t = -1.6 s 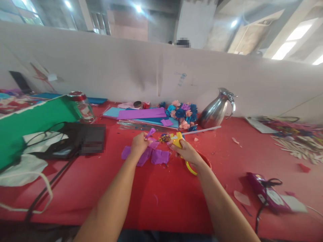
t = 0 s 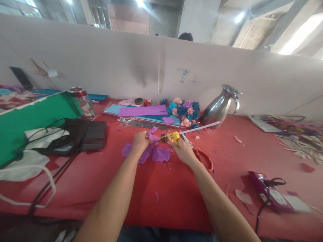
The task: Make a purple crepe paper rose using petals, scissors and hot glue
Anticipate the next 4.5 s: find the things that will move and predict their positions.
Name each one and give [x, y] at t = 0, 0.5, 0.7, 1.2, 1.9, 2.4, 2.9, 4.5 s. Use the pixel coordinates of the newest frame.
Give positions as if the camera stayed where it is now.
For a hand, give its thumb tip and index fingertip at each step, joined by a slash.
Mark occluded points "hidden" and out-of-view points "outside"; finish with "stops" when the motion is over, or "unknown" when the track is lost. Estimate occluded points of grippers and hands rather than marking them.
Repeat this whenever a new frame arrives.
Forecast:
yellow hot glue gun: [174, 138] [174, 136] [186, 131] [215, 138] [218, 144] stops
purple crepe paper rose on a stick: [152, 131] [152, 131] [152, 131] [162, 130] [169, 128] [172, 132] [171, 133] [171, 135]
purple crepe paper petal: [154, 138] [154, 138] [155, 140] [167, 142] [179, 137] [186, 134] [187, 133] hidden
left hand: [151, 142]/[149, 139] [151, 141]/[148, 139] [150, 141]/[148, 139] [163, 140]/[162, 138] [169, 136]/[171, 138] [178, 144]/[176, 143] stops
right hand: [170, 141]/[174, 144] [170, 140]/[173, 142] [181, 134]/[181, 138] [209, 137]/[211, 137] [184, 136]/[179, 138] [189, 130]/[187, 134] [193, 127]/[191, 133] unknown

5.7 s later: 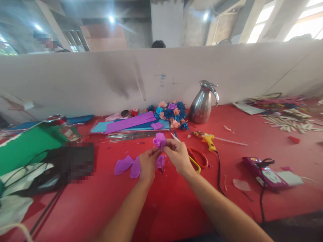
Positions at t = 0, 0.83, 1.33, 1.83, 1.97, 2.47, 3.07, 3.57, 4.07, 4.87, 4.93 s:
right hand: [164, 149]/[159, 144] [163, 149]/[158, 146] [160, 149]/[158, 146] [159, 149]/[160, 148] [157, 149]/[161, 145] [162, 147]/[162, 146] [162, 148]/[164, 153] [164, 151]/[162, 152] [159, 151]/[159, 151] [164, 155]/[160, 153] [164, 154]/[160, 153]

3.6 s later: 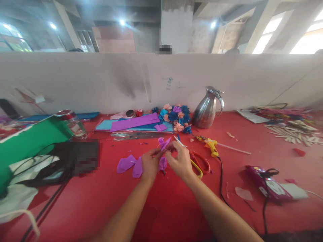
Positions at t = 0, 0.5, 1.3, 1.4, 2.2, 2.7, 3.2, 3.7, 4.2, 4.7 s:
right hand: [168, 152]/[166, 153] [163, 152]/[163, 152] [167, 156]/[164, 154] [168, 155]/[164, 154] [167, 149]/[167, 149] [173, 143]/[173, 142] [163, 149]/[165, 150] [163, 150]/[165, 149] [163, 150]/[161, 149] [165, 148]/[162, 149]

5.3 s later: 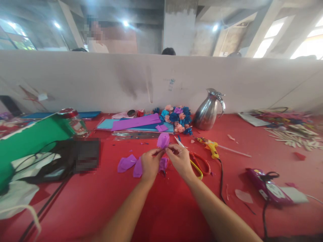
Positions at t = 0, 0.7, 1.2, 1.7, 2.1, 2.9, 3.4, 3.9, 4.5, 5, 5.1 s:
purple crepe paper rose on a stick: [163, 141] [161, 141] [156, 141] [162, 140] [159, 142] [159, 142] [159, 142] [159, 140] stops
purple crepe paper petal: [164, 141] [161, 141] [154, 141] [161, 139] [159, 142] [159, 142] [158, 142] hidden hidden hidden hidden
right hand: [167, 150]/[164, 150] [166, 150]/[163, 152] [160, 156]/[159, 151] [165, 148]/[162, 150] stops

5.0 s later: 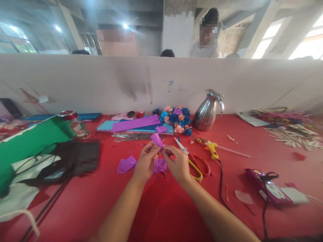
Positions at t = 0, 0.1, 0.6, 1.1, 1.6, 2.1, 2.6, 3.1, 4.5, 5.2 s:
purple crepe paper rose on a stick: [157, 141] [158, 140] [155, 139] [154, 140] [155, 139] [161, 142] [162, 147] [159, 137] [164, 140] [166, 141]
left hand: [161, 147]/[159, 144] [162, 147]/[159, 144] [160, 147]/[158, 145] [159, 146]/[157, 143] [160, 145]/[157, 139] [164, 150]/[162, 142] [162, 151]/[164, 145] [163, 149]/[163, 146] [165, 151]/[164, 148] [168, 152]/[166, 150]

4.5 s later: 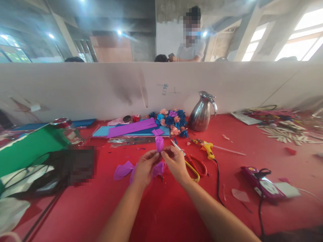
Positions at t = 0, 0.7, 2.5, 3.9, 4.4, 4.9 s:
yellow hot glue gun: [207, 147] [207, 147] hidden [174, 148] stops
purple crepe paper rose on a stick: [159, 144] [162, 144] [153, 138] [153, 142] stops
left hand: [161, 154]/[160, 152] [164, 156]/[162, 154] [151, 150]/[151, 153] [152, 151]/[149, 154] stops

